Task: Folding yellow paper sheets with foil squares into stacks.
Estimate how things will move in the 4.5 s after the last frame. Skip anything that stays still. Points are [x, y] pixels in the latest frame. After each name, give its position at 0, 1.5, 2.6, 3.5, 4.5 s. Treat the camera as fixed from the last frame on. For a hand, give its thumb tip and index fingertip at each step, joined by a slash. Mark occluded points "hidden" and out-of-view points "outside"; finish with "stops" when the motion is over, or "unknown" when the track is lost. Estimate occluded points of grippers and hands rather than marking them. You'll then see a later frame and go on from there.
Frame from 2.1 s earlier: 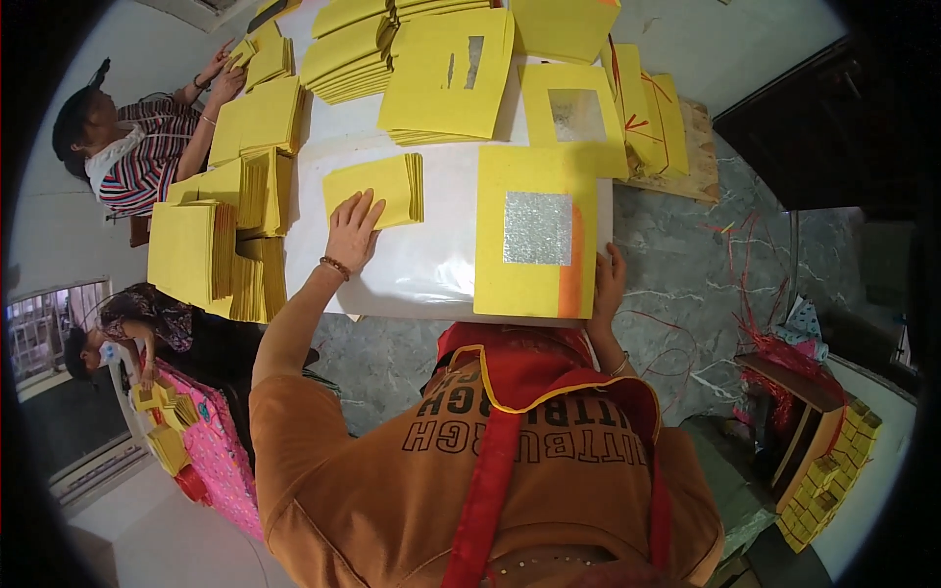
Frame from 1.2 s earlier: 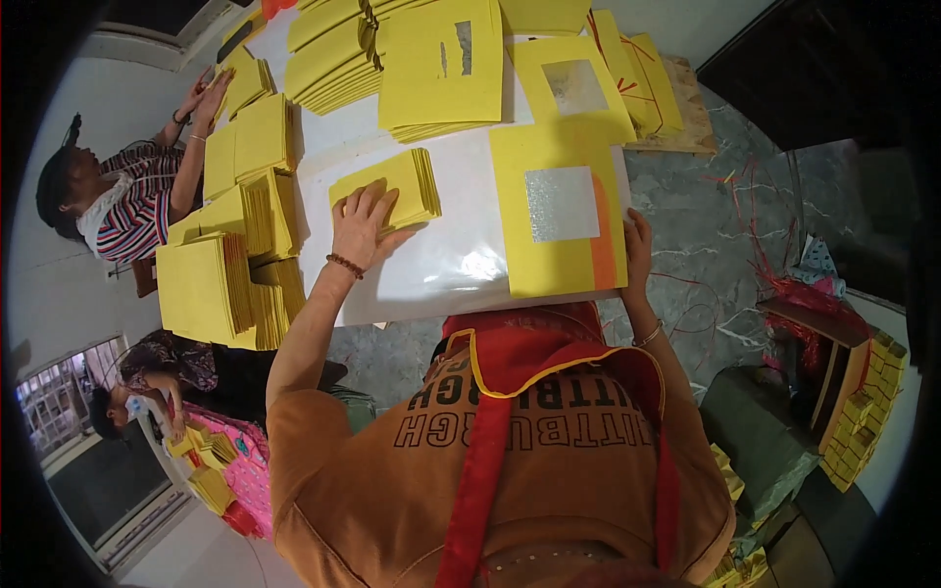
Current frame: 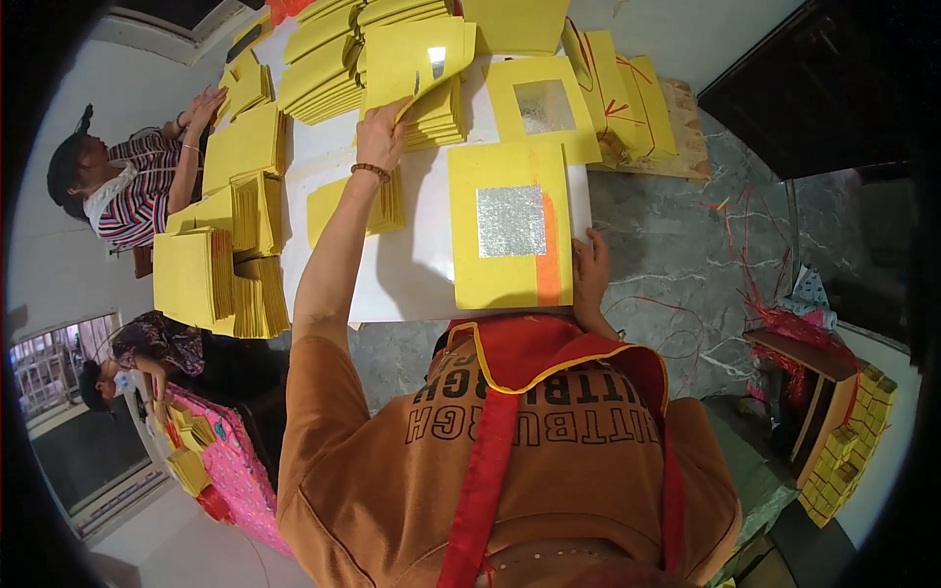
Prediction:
yellow paper with torn foil strips: [418, 62] [493, 31] [412, 13] [409, 112] [409, 112]
left hand: [400, 123]/[408, 98] [420, 45]/[421, 29] [372, 64]/[390, 29] [462, 138]/[453, 104] [468, 247]/[455, 216]
right hand: [576, 256]/[573, 242] [573, 258]/[569, 246] [573, 260]/[573, 247] [576, 256]/[573, 241] [597, 227]/[584, 205]

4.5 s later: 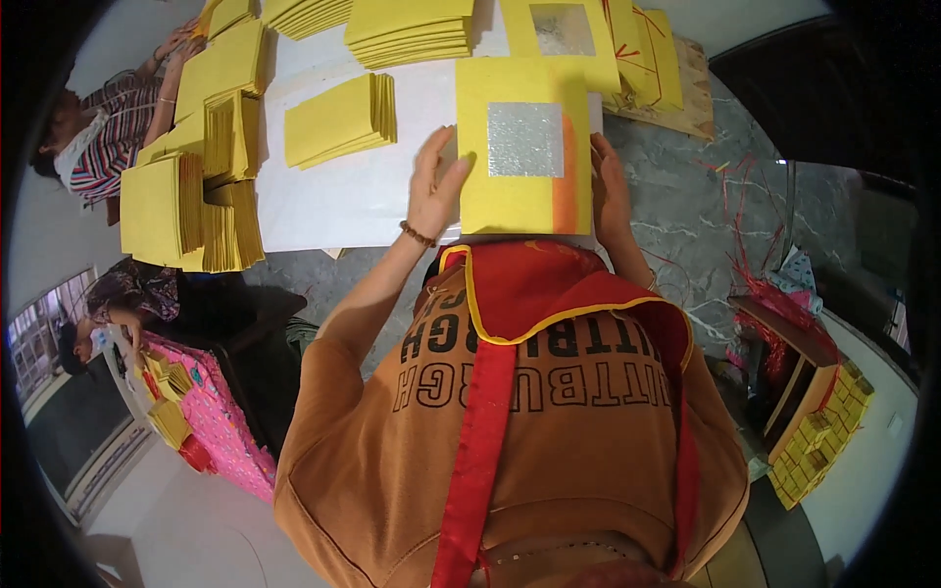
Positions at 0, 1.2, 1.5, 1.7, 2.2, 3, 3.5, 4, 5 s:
left hand: [466, 165]/[453, 132] [498, 198]/[498, 197] [495, 188]/[496, 192] [493, 174]/[493, 180] [492, 176]/[497, 182] [476, 199]/[495, 174] [472, 157]/[473, 157] [469, 151]/[460, 138] [535, 197]/[544, 146]
right hand: [608, 159]/[594, 136] [581, 166]/[572, 155] [589, 162]/[575, 154] [579, 182]/[575, 152] [572, 181]/[574, 150] [583, 188]/[577, 171] [576, 174]/[586, 146] [567, 165]/[577, 134] [575, 181]/[589, 154]

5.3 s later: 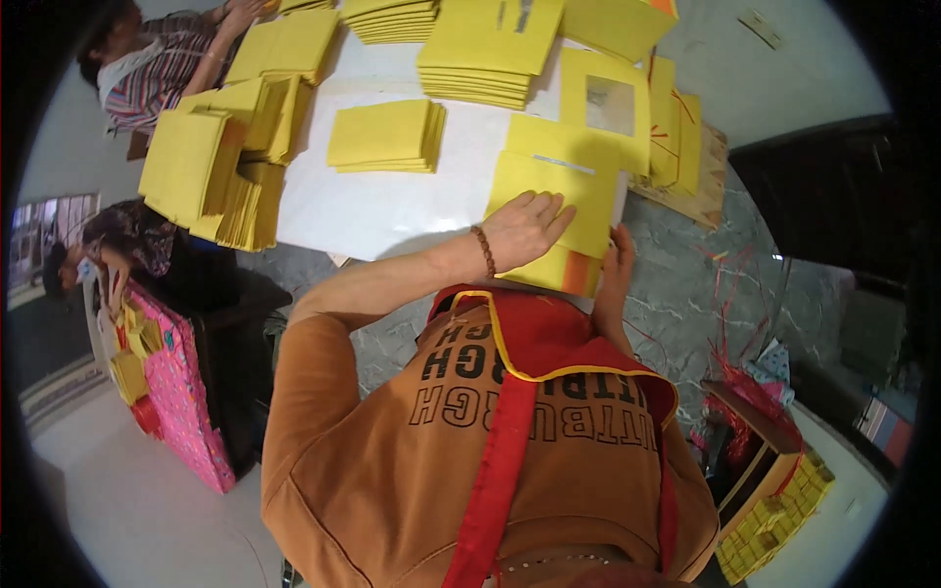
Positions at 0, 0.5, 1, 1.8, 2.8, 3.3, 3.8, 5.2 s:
yellow paper with silver foil square: [550, 201] [375, 127] [384, 128] stops
left hand: [538, 231]/[567, 203] [362, 144]/[387, 117] [374, 184]/[400, 144] [458, 142]/[478, 118] [539, 277]/[562, 240] [542, 262]/[540, 252] [531, 252]/[531, 249] [561, 201]/[555, 183]
right hand: [599, 248]/[612, 224] [597, 245]/[611, 223] [589, 254]/[605, 233] [596, 243]/[608, 221] [595, 245]/[601, 224] [607, 234]/[588, 224] [606, 235]/[587, 224] [577, 215]/[561, 187]

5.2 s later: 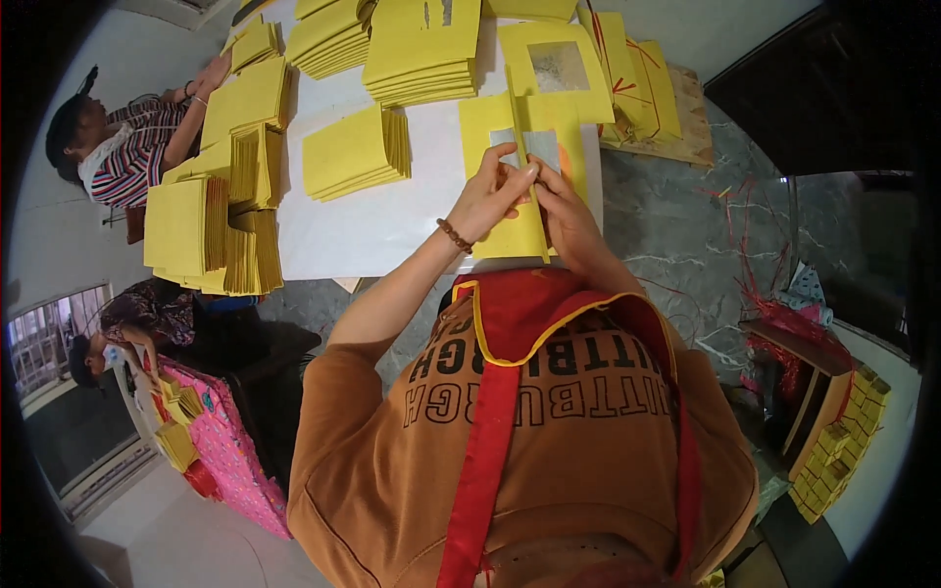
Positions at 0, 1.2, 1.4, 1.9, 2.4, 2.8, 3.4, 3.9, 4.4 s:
left hand: [528, 170]/[522, 156] [501, 167]/[509, 169] [499, 166]/[507, 169] [510, 174]/[511, 174] [519, 174]/[524, 166] [525, 170]/[526, 167] [523, 169]/[525, 167] [529, 171]/[535, 165] [477, 62]/[450, 33]
right hand: [549, 179]/[527, 158] [574, 172]/[539, 171] [573, 173]/[542, 171] [574, 172]/[544, 167] [565, 172]/[545, 156] [542, 191]/[536, 163] [544, 185]/[541, 159] [535, 194]/[547, 156] [542, 193]/[543, 167]

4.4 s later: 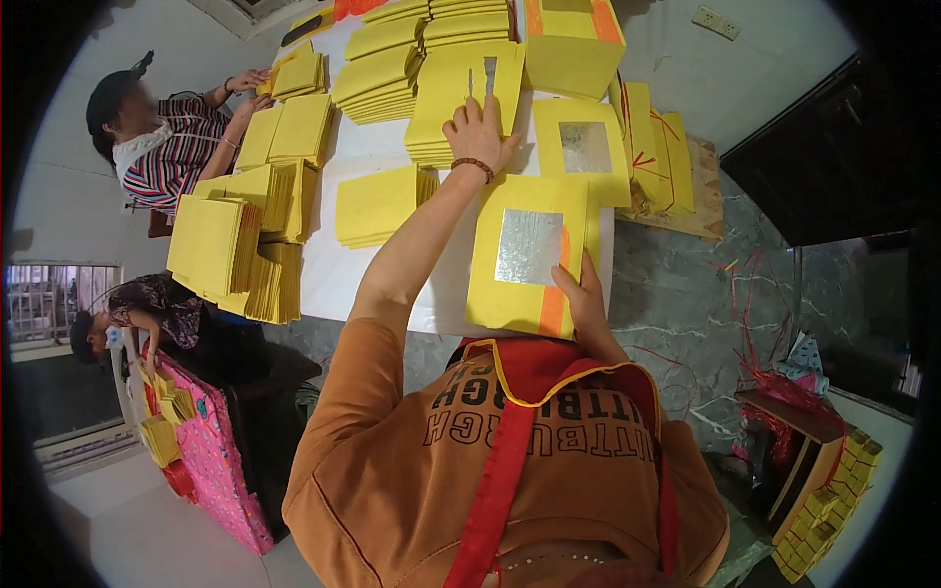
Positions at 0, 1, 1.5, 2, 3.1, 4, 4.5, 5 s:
yellow paper with torn foil strips: [466, 88] [534, 227] stops
left hand: [513, 133]/[491, 101] [521, 306]/[540, 278] [566, 278]/[555, 225] [553, 265]/[544, 218] [531, 245]/[535, 227] [538, 251]/[540, 225] [548, 266]/[547, 228] [555, 273]/[550, 227]
right hand: [558, 270]/[561, 244] [561, 266]/[563, 240] [584, 254]/[565, 240] [582, 255]/[565, 241] unknown

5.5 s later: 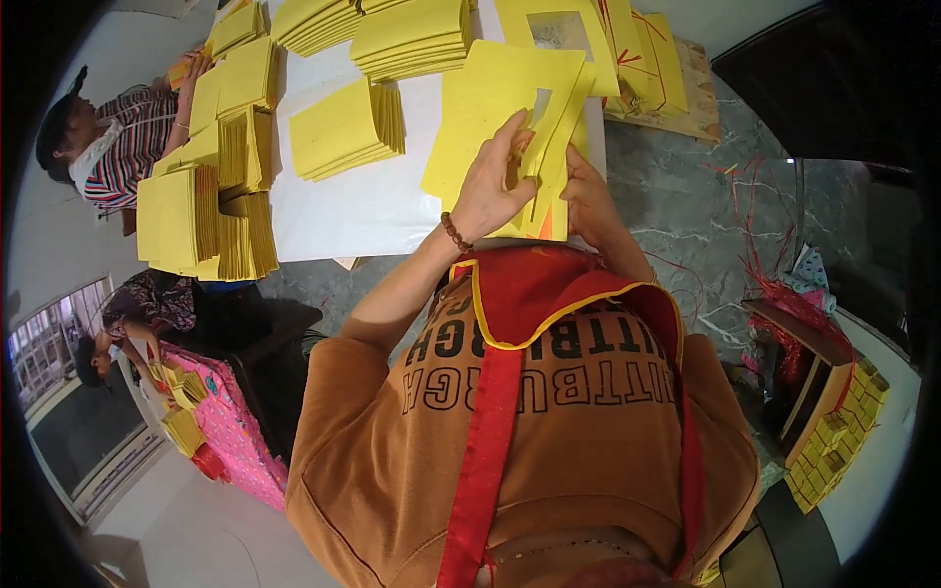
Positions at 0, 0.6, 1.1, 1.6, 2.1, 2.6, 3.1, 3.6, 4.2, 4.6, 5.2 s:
yellow paper with torn foil strips: [506, 126] [499, 123] [492, 117] [493, 114] [492, 116] [493, 116] [495, 116] [493, 116] stops
left hand: [531, 180]/[519, 114] [520, 164]/[536, 111] [522, 143]/[511, 125] [503, 137]/[509, 137] [488, 137]/[495, 146] [491, 141]/[497, 149] [496, 139]/[498, 148] stops
right hand: [561, 193]/[540, 139] [535, 177]/[534, 144] [510, 195]/[526, 131] [518, 173]/[520, 138] [539, 151]/[535, 133] [538, 151]/[535, 133] [533, 155]/[525, 133] [549, 161]/[552, 126] [546, 149]/[540, 141] [549, 152]/[545, 153] [544, 152]/[537, 142]

